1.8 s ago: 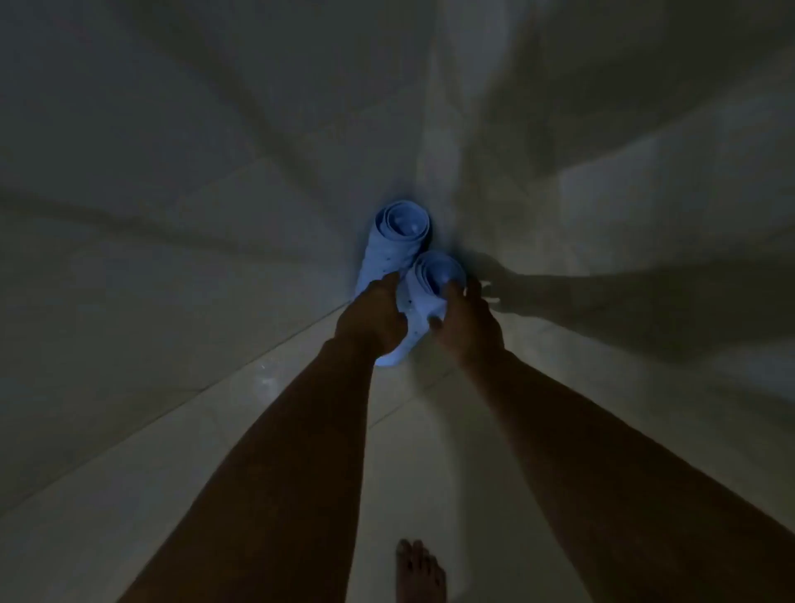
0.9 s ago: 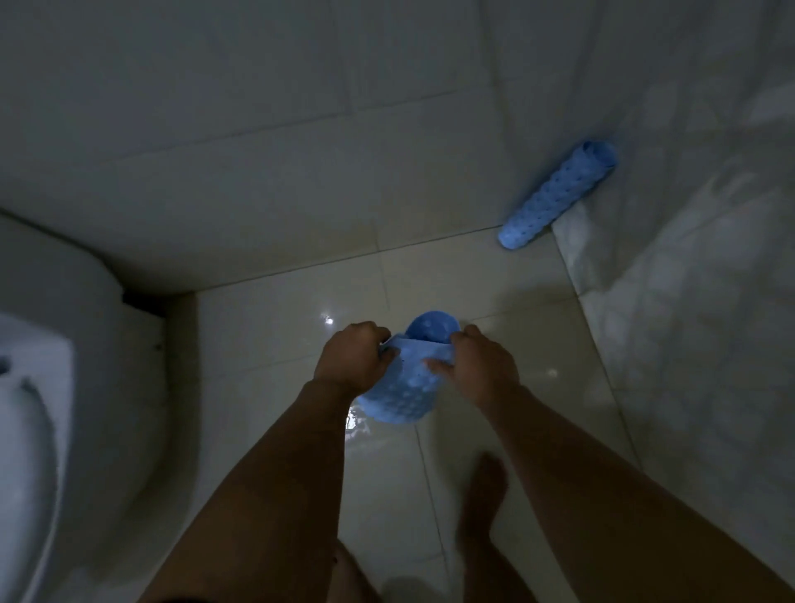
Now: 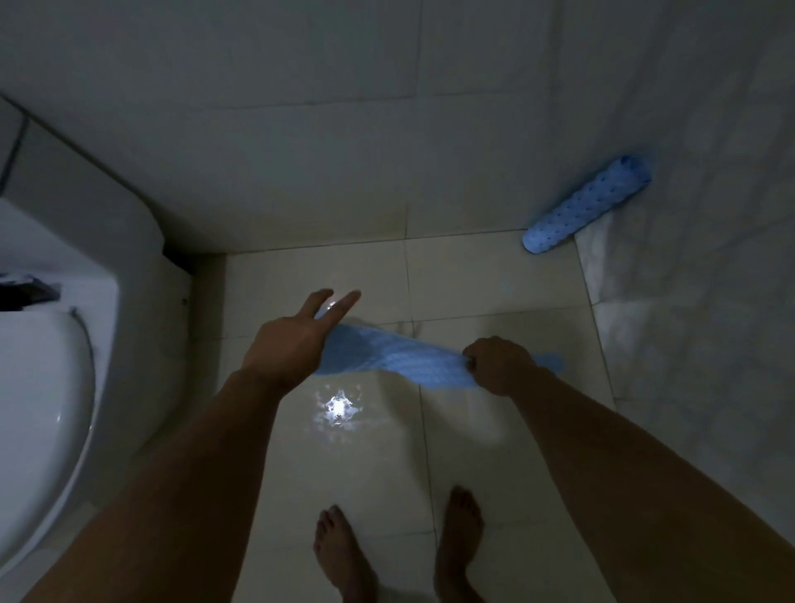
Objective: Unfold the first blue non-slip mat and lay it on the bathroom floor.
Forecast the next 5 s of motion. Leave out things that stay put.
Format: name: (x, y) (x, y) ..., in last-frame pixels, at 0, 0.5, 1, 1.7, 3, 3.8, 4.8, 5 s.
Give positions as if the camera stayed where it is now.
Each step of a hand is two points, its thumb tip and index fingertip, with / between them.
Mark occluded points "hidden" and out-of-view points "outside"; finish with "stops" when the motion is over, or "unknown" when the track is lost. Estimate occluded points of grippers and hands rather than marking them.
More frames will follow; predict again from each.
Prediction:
blue non-slip bath mat: (420, 362) (408, 408) (387, 423) (367, 381) (379, 369) stops
left hand: (313, 341)/(351, 298) (294, 390)/(301, 381) (287, 396)/(306, 370) (299, 345)/(305, 312) (365, 356)/(344, 327) (333, 356)/(315, 333) (338, 345)/(320, 324) (337, 345)/(318, 323)
right hand: (472, 364)/(469, 363) (455, 374)/(468, 385) (459, 406)/(480, 413) (407, 331)/(417, 320) (377, 344)/(412, 321) (356, 345)/(382, 320) (358, 339)/(385, 320) (358, 338)/(384, 320)

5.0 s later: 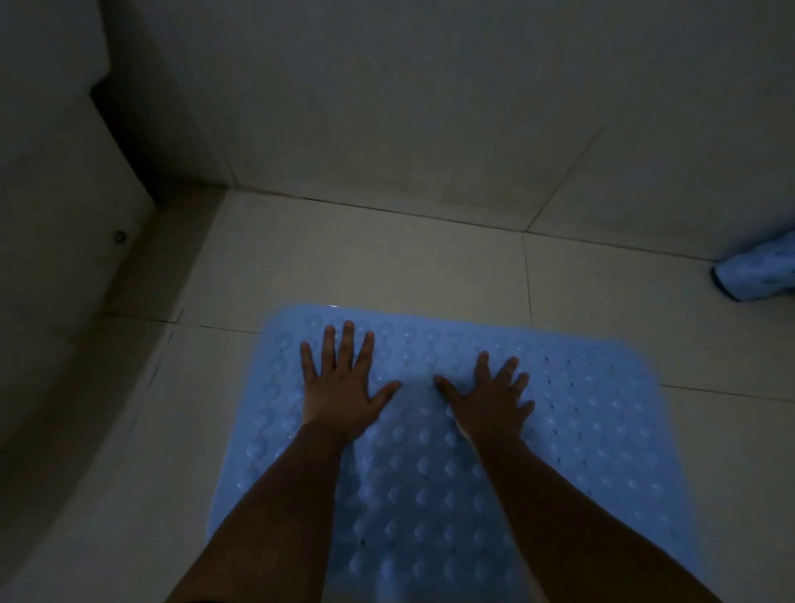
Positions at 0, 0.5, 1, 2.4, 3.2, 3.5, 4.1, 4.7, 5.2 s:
left hand: (395, 380)/(365, 329) (359, 354)/(326, 307) (357, 354)/(322, 308) (325, 347)/(313, 326) (475, 380)/(450, 335) (467, 374)/(445, 335) (444, 337)/(435, 310) (438, 352)/(426, 323) (431, 356)/(414, 325)
right hand: (437, 376)/(485, 353) (424, 338)/(427, 332) (397, 309)/(397, 307) (354, 345)/(363, 322) (499, 331)/(493, 323) (488, 336)/(482, 326) (470, 357)/(474, 336) (448, 372)/(471, 335) (439, 373)/(466, 332)

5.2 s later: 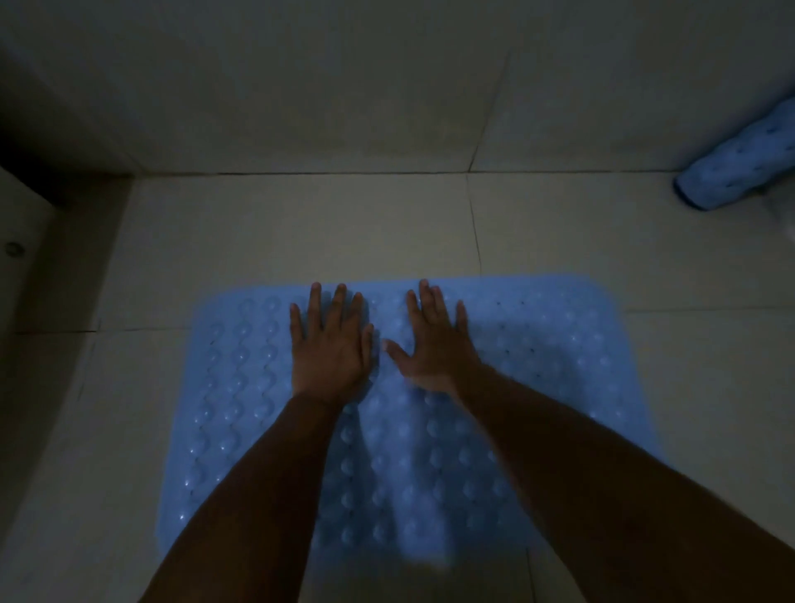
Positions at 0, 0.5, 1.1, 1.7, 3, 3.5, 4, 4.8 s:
left hand: (368, 324)/(351, 294) (457, 348)/(436, 313) (525, 339)/(491, 294) (515, 307)/(490, 278) (531, 315)/(511, 283) (541, 325)/(521, 295) (544, 341)/(525, 309) (618, 374)/(572, 319)
right hand: (385, 340)/(412, 293) (495, 299)/(500, 303) (531, 269)/(525, 276) (535, 293)/(537, 298) (580, 290)/(581, 275) (564, 343)/(585, 304) (561, 341)/(581, 302) (626, 298)/(626, 291)

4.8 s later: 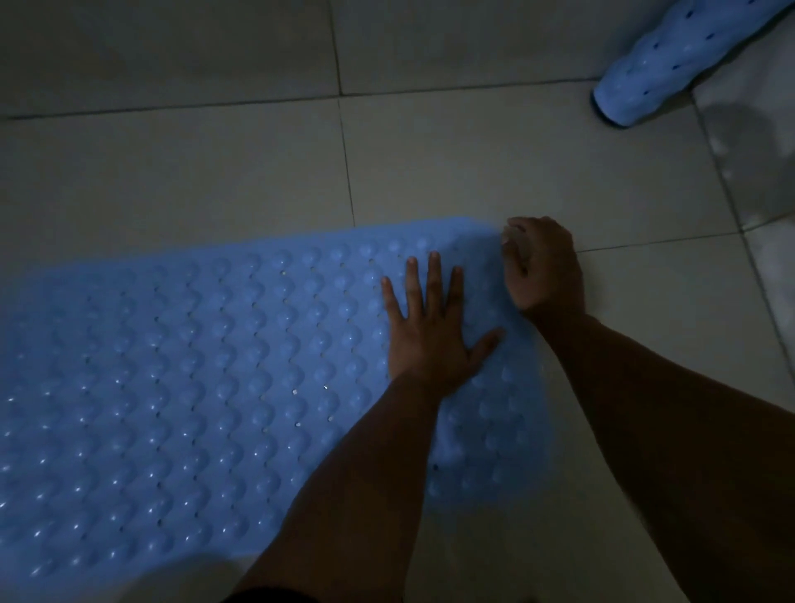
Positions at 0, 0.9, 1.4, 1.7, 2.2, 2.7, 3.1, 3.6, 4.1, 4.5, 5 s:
left hand: (496, 328)/(453, 268) (314, 335)/(312, 300) (307, 326)/(299, 292) (319, 335)/(314, 300) (385, 348)/(352, 288) (300, 301)/(299, 278) (202, 352)/(208, 318) (182, 332)/(190, 301) (178, 351)/(183, 319) (289, 375)/(257, 317) (294, 370)/(260, 314)
right hand: (508, 239)/(516, 229) (345, 347)/(385, 293) (344, 346)/(382, 289) (372, 296)/(382, 298) (396, 259)/(393, 242) (347, 282)/(349, 261) (235, 382)/(272, 317) (229, 371)/(268, 312) (230, 353)/(263, 309) (254, 283)/(264, 270) (265, 286)/(269, 268)

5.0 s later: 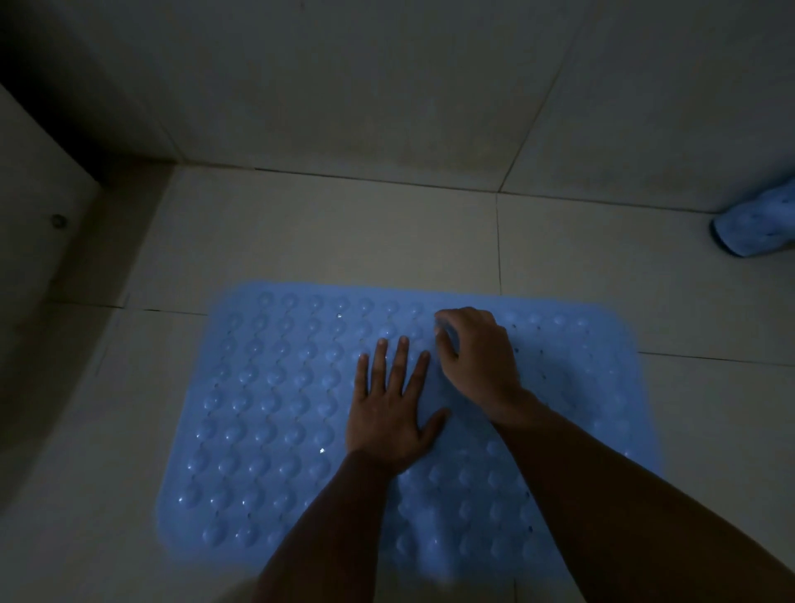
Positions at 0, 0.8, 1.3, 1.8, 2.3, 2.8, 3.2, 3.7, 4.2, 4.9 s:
left hand: (446, 409)/(421, 354) (315, 388)/(316, 359) (302, 379)/(304, 352) (331, 386)/(330, 354) (385, 405)/(359, 354) (314, 376)/(322, 353) (249, 396)/(255, 368) (240, 394)/(241, 367) (286, 405)/(281, 362) (350, 398)/(317, 348)
right hand: (441, 333)/(440, 318) (340, 414)/(371, 362) (330, 416)/(370, 359) (368, 346)/(366, 327) (395, 340)/(393, 328) (350, 348)/(351, 333) (273, 411)/(313, 357) (269, 414)/(311, 356) (308, 374)/(323, 335) (356, 345)/(358, 323)

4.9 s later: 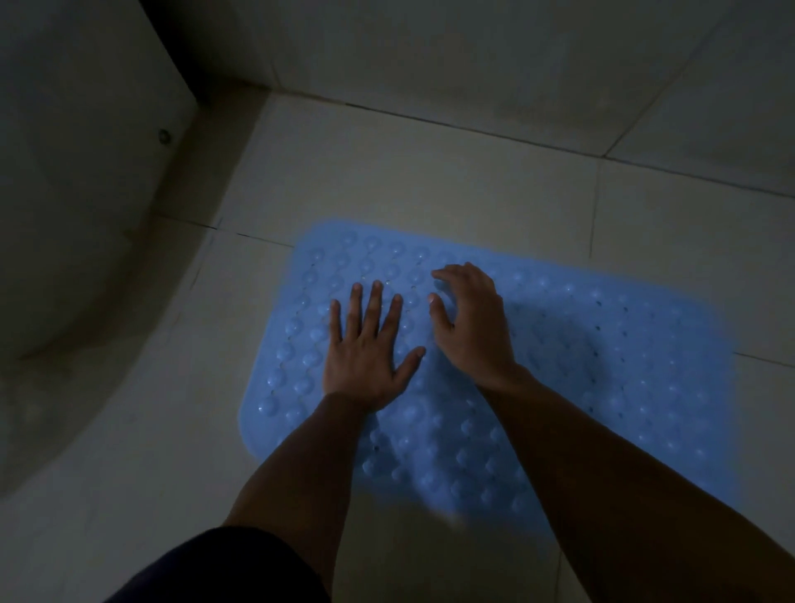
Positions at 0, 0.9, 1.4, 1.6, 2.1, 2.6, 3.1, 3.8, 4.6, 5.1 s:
left hand: (419, 348)/(392, 295) (267, 321)/(268, 293) (268, 310)/(263, 290) (258, 310)/(255, 290) (349, 347)/(316, 296) (349, 349)/(315, 298) (345, 337)/(319, 291) (351, 390)/(325, 334) (300, 350)/(300, 337) (304, 326)/(299, 310)
right hand: (436, 296)/(439, 275) (296, 344)/(334, 297) (290, 346)/(332, 296) (298, 333)/(331, 292) (366, 282)/(358, 270) (389, 269)/(379, 266) (399, 277)/(393, 276) (392, 278)/(388, 281) (317, 398)/(359, 347) (314, 396)/(359, 345)

